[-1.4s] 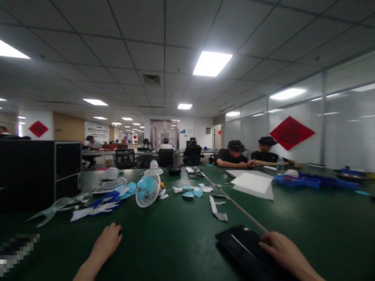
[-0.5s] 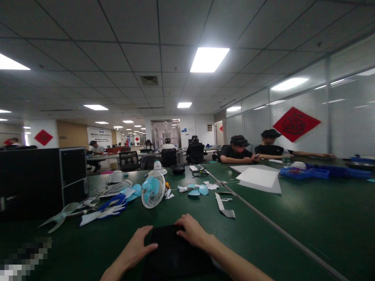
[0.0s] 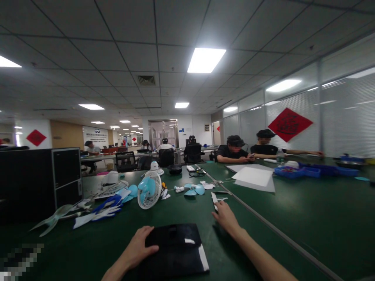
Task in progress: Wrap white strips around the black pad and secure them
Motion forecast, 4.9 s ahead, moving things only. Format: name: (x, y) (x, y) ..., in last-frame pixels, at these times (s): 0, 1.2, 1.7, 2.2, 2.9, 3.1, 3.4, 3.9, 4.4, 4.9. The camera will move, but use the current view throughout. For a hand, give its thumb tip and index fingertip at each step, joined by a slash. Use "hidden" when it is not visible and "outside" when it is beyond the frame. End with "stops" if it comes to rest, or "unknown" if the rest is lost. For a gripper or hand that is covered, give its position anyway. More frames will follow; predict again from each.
clear film with white strips: (216, 202) (220, 191) (174, 219) (171, 234) (171, 250) stops
left hand: (157, 247)/(153, 228) (157, 244)/(153, 228) (139, 212)/(150, 215) (154, 233)/(153, 240) (151, 256)/(149, 259) (150, 256)/(148, 259) (150, 256)/(147, 259) (155, 259)/(172, 253) (155, 258)/(171, 258) (157, 254)/(171, 256)
right hand: (214, 213)/(213, 206) (225, 195)/(222, 194) (198, 220)/(196, 220) (196, 231)/(196, 233) (196, 243)/(193, 243) (196, 244)/(193, 243) (197, 245)/(194, 243) (196, 246)/(193, 241) (180, 267)/(172, 264) outside/(166, 273)

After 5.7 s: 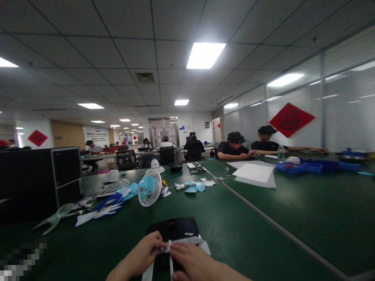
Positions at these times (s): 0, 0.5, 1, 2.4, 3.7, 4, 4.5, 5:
black pad: (173, 234) (173, 234) (173, 234) (173, 245) (262, 241) stops
clear film with white strips: (171, 245) (171, 246) (172, 245) (172, 246) (172, 246) (247, 229) stops
left hand: (159, 250)/(168, 255) (153, 251)/(160, 254) (150, 253)/(155, 254) (123, 235)/(121, 230) stops
right hand: outside/(166, 252) (191, 257)/(182, 251) (199, 252)/(191, 249) (175, 227)/(172, 223) (267, 226)/(272, 233) (277, 254)/(279, 257) (280, 257)/(277, 251) (268, 243)/(267, 247)

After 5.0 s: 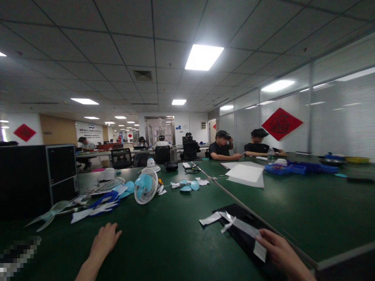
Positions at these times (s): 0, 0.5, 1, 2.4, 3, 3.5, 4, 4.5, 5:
black pad: (249, 233) (249, 233) (249, 233) (213, 245) (170, 247) (171, 242) (168, 233) stops
clear film with white strips: (236, 223) (210, 179) (211, 199) (214, 200) (214, 200) (212, 198) (213, 197) (219, 187) (185, 192)
left hand: (119, 232)/(117, 228) (119, 231)/(117, 228) (119, 231)/(117, 227) (125, 225)/(122, 222) (156, 243)/(154, 224) (156, 239)/(150, 223) (155, 236)/(149, 222) (155, 234)/(149, 221) (138, 210)/(139, 204)
right hand: (253, 235)/(252, 239) (220, 191)/(217, 191) (218, 203)/(216, 202) (215, 228)/(212, 226) (176, 224)/(173, 220) (215, 208)/(218, 205) (219, 205)/(219, 207) (228, 197)/(224, 197) (200, 202)/(199, 206)

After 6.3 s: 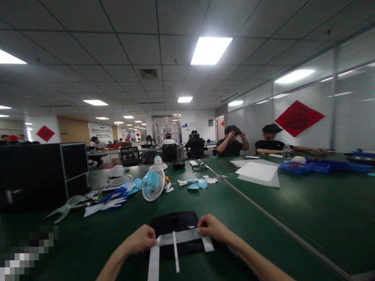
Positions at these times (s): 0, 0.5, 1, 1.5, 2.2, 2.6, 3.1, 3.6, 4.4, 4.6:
left hand: (158, 244)/(155, 247) (156, 243)/(156, 246) (157, 242)/(155, 245) (158, 243)/(176, 239) (158, 244)/(175, 243) (159, 243)/(174, 244) (159, 243)/(176, 242) (162, 240)/(169, 246) (156, 243)/(160, 244) (155, 243)/(160, 243)
right hand: (199, 231)/(198, 232) (199, 232)/(198, 232) (200, 233)/(198, 231) (199, 231)/(198, 229) (183, 275)/(171, 255) (182, 280)/(171, 255) (180, 280)/(171, 252) (189, 240)/(189, 245) (201, 235)/(197, 241) (200, 234)/(198, 240)

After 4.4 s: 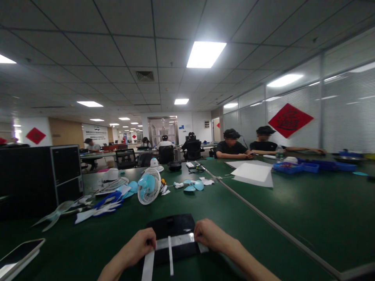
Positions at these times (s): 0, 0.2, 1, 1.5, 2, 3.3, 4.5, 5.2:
black pad: (172, 236) (172, 236) (171, 243) (205, 228) (254, 234) (257, 236) stops
clear film with white strips: (171, 241) (171, 241) (170, 242) (170, 242) (170, 242) (243, 223) (212, 202) (212, 202)
left hand: (150, 248)/(155, 249) (149, 249)/(155, 249) (125, 230)/(122, 224) stops
right hand: (197, 238)/(193, 244) (196, 238)/(194, 243) (170, 224)/(167, 220) (207, 207)/(206, 208) (259, 217)/(259, 220) (263, 241)/(262, 247) (233, 206)/(235, 205) (266, 217)/(267, 220)

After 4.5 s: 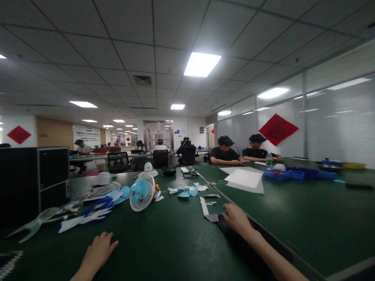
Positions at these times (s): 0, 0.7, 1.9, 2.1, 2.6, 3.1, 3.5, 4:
black pad: (249, 244) (251, 242) (169, 256) (170, 254) (164, 252) stops
clear film with white strips: (207, 209) (207, 209) (207, 209) (207, 209) (206, 207) (209, 205) (214, 203) (206, 187)
left hand: (115, 241)/(113, 236) (115, 241)/(113, 235) (150, 252)/(148, 231) (152, 253)/(149, 232) (148, 254)/(146, 232) (145, 252)/(144, 232) stops
right hand: (227, 212)/(228, 212) (257, 223)/(259, 226) (171, 233)/(169, 227) (193, 216)/(190, 212) (205, 218)/(207, 214) (213, 214)/(211, 215) (222, 209)/(218, 211) (214, 198)/(210, 195)

